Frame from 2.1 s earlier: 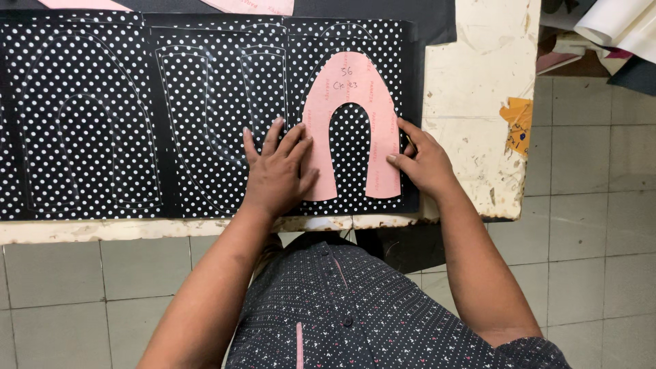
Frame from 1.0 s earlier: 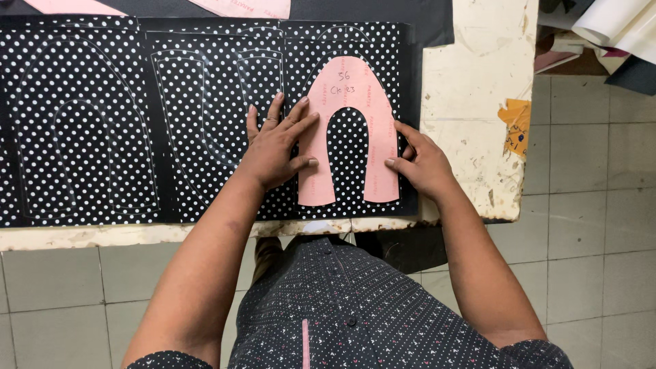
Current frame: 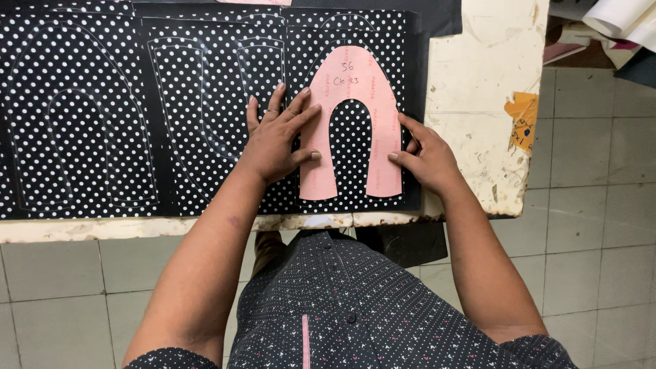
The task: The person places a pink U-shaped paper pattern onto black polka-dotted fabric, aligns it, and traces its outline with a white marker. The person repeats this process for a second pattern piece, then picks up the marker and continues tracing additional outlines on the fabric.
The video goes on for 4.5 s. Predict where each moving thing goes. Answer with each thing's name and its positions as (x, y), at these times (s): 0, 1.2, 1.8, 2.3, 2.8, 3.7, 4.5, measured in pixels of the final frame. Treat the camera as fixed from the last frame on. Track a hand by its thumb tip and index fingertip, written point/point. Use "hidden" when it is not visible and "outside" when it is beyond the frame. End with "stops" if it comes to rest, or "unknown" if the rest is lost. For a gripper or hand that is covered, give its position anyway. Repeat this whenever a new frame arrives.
left hand: (320, 160)/(319, 109) (314, 162)/(307, 133) (303, 173)/(302, 133) (302, 173)/(302, 132) (312, 178)/(311, 137) (312, 183)/(309, 137) (313, 186)/(309, 138)

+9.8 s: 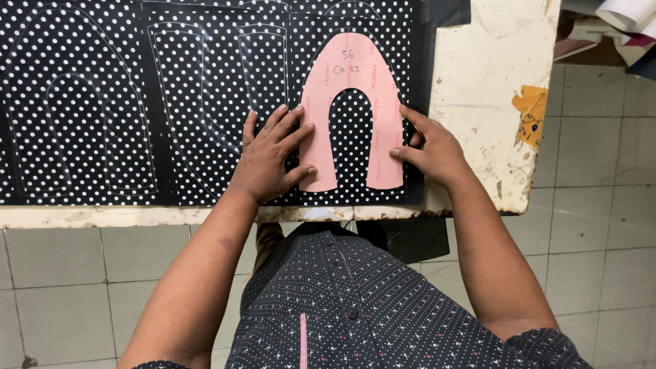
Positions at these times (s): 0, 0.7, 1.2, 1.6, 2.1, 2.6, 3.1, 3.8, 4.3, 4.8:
left hand: (315, 172)/(312, 127) (316, 174)/(313, 132) (316, 173)/(312, 132) (321, 160)/(319, 113) (331, 144)/(333, 105) (392, 173)/(368, 114) (315, 137)/(299, 106) (314, 141)/(305, 116) (312, 140)/(304, 115) (314, 142)/(313, 121)

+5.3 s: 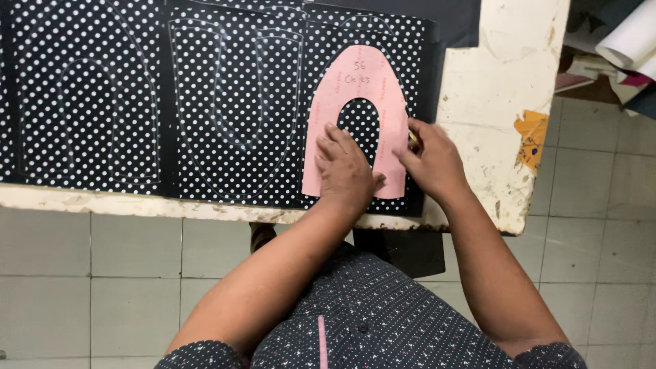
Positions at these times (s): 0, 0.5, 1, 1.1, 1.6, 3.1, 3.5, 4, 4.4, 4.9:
thin marking pen: (413, 137) hidden hidden hidden hidden (428, 181) (426, 203) (403, 206) (402, 206) (418, 206)
left hand: (384, 177)/(341, 130) (369, 165)/(358, 133) (380, 168)/(364, 133) (383, 168)/(365, 132) (392, 181)/(368, 129) (391, 181)/(389, 119) (391, 180)/(388, 118) (390, 180)/(376, 114) (389, 180)/(363, 113) (388, 178)/(363, 114)
right hand: (396, 149)/(406, 123) (303, 176)/(305, 175) (310, 182)/(311, 179) (310, 173)/(313, 173) (324, 103)/(325, 103) (429, 183)/(428, 181) (428, 205)/(428, 201) (400, 209)/(401, 204) (399, 209)/(396, 204) (417, 207)/(418, 204)

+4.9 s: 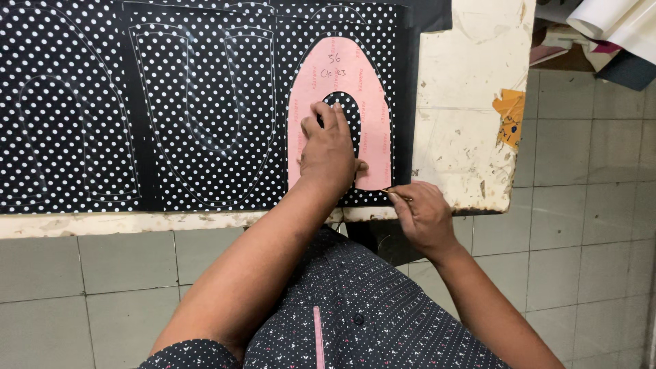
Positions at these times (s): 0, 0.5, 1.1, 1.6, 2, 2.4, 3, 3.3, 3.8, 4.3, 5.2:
thin marking pen: (395, 194) (380, 194) (370, 173) (372, 163) (370, 110) (355, 87) (332, 176) (339, 190) (340, 193) (311, 200) (341, 158)
left hand: (364, 169)/(332, 106) (365, 168)/(333, 105) (358, 161)/(332, 106) (313, 161)/(310, 132) (313, 161)/(311, 136) (313, 161)/(311, 136) (308, 159)/(309, 128) (310, 176)/(308, 130) (312, 179)/(310, 130) (310, 178)/(309, 128) (324, 182)/(317, 170)
right hand: (394, 195)/(395, 192) (376, 197)/(376, 193) (371, 175)/(371, 173) (371, 161)/(374, 159) (371, 108)/(375, 108) (352, 86)/(355, 85) (334, 181)/(335, 176) (339, 195)/(339, 190) (342, 198)/(342, 193) (311, 204)/(309, 198) (335, 164)/(334, 163)

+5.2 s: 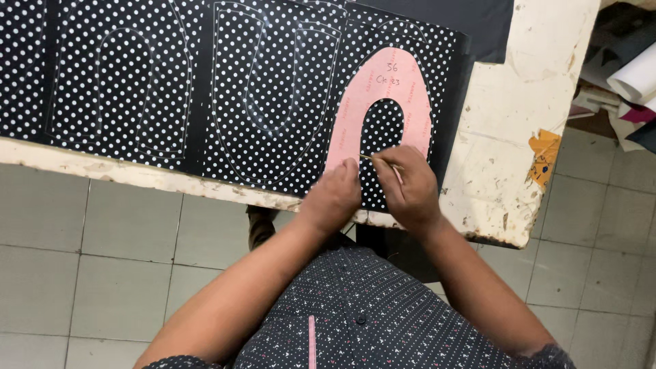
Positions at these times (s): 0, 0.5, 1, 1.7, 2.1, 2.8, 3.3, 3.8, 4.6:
pink U-shaped paper pattern: (387, 88) (387, 88) (389, 88) (314, 61) (238, 48) (225, 47) (180, 17) outside outside
thin marking pen: (381, 162) (329, 176) hidden hidden hidden (282, 113) (274, 142) hidden hidden
left hand: (351, 185)/(347, 172) (358, 209)/(358, 194) (331, 175)/(331, 161) (248, 124)/(247, 114) (182, 118)/(191, 110) (164, 116)/(171, 99) (114, 94)/(127, 83) (90, 81)/(99, 72) (7, 65)/(7, 58)
right hand: (375, 166)/(373, 166) (330, 174)/(331, 172) (402, 153)/(431, 133) (338, 130)/(345, 136) (272, 115)/(295, 113) (262, 121)/(281, 110) (257, 146)/(275, 136) (255, 153)/(270, 137) (230, 72)/(243, 57)

